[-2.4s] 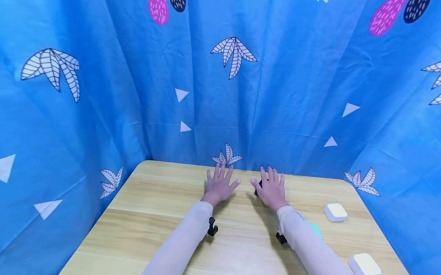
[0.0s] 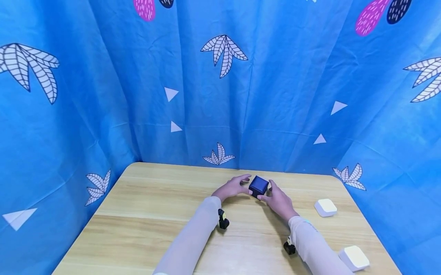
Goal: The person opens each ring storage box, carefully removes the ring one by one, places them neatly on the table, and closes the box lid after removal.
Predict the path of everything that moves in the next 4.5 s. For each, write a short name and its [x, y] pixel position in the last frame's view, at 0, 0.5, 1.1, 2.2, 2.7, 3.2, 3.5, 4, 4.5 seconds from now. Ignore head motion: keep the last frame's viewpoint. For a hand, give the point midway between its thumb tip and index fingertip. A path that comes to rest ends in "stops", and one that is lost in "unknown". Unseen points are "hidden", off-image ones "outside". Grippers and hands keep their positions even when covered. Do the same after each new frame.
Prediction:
dark blue ring box: [258, 186] [259, 187] [259, 186] [256, 187] [254, 189] [250, 191] [248, 192] [244, 194] [237, 197]
left hand: [250, 184] [252, 183] [254, 185] [252, 186] [249, 188] [245, 189] [242, 191] [238, 192] [232, 196]
right hand: [262, 188] [261, 189] [261, 188] [259, 189] [257, 191] [253, 193] [250, 194] [246, 196] [240, 199]

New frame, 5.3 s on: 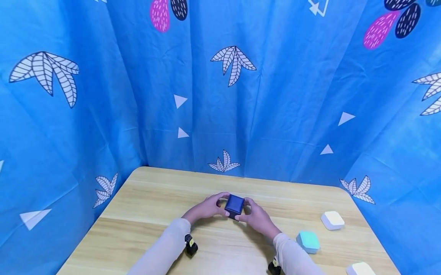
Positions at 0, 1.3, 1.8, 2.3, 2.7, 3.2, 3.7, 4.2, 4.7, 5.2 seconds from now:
dark blue ring box: [234, 206] [218, 210] [211, 211] [205, 212] [199, 214] [192, 217] [186, 220] [179, 223] stops
left hand: [228, 205] [210, 209] [204, 211] [197, 211] [192, 214] [184, 216] [177, 219] [170, 223] [169, 225] [169, 227]
right hand: [236, 209] [220, 212] [213, 214] [207, 215] [202, 216] [195, 218] [188, 221] [182, 225] stops

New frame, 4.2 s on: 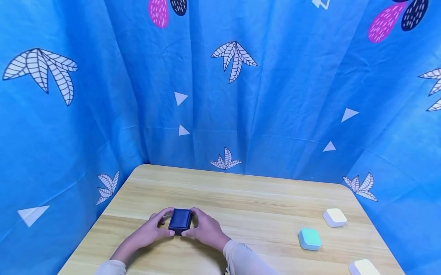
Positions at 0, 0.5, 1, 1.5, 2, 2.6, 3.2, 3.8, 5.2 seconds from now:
right hand: [183, 223] [182, 222] [179, 222] [179, 221] [179, 219] [180, 215] [182, 212] [184, 208] [186, 209]

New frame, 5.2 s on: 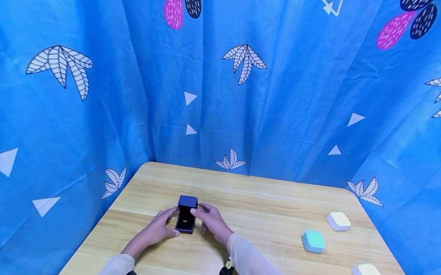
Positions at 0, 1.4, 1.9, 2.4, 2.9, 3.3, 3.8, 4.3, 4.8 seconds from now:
small metal ring: [185, 222] [185, 222] [185, 222] [185, 221] [185, 221] [185, 221] [183, 220] [178, 230] [176, 245]
right hand: [192, 207] [184, 222] [181, 223] [181, 221] [181, 221] [182, 221] [180, 221] [175, 230] [173, 244]

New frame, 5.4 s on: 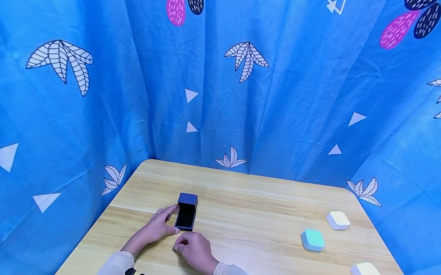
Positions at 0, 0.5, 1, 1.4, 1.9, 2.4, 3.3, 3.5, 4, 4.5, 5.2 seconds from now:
right hand: [171, 249] [171, 249] [172, 249] [172, 249] [173, 242] [177, 232] [189, 213] [192, 208] [193, 202] [195, 198] [191, 199]

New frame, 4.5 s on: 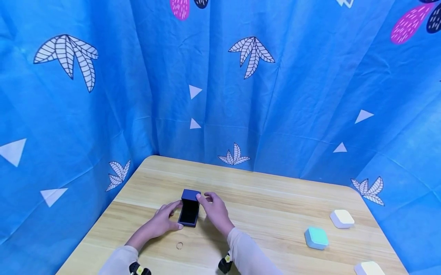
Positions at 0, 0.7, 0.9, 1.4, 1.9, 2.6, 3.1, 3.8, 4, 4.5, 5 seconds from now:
right hand: [198, 195] [194, 196] [194, 196] [194, 197] [193, 199] [193, 203] [192, 207] [189, 211] stops

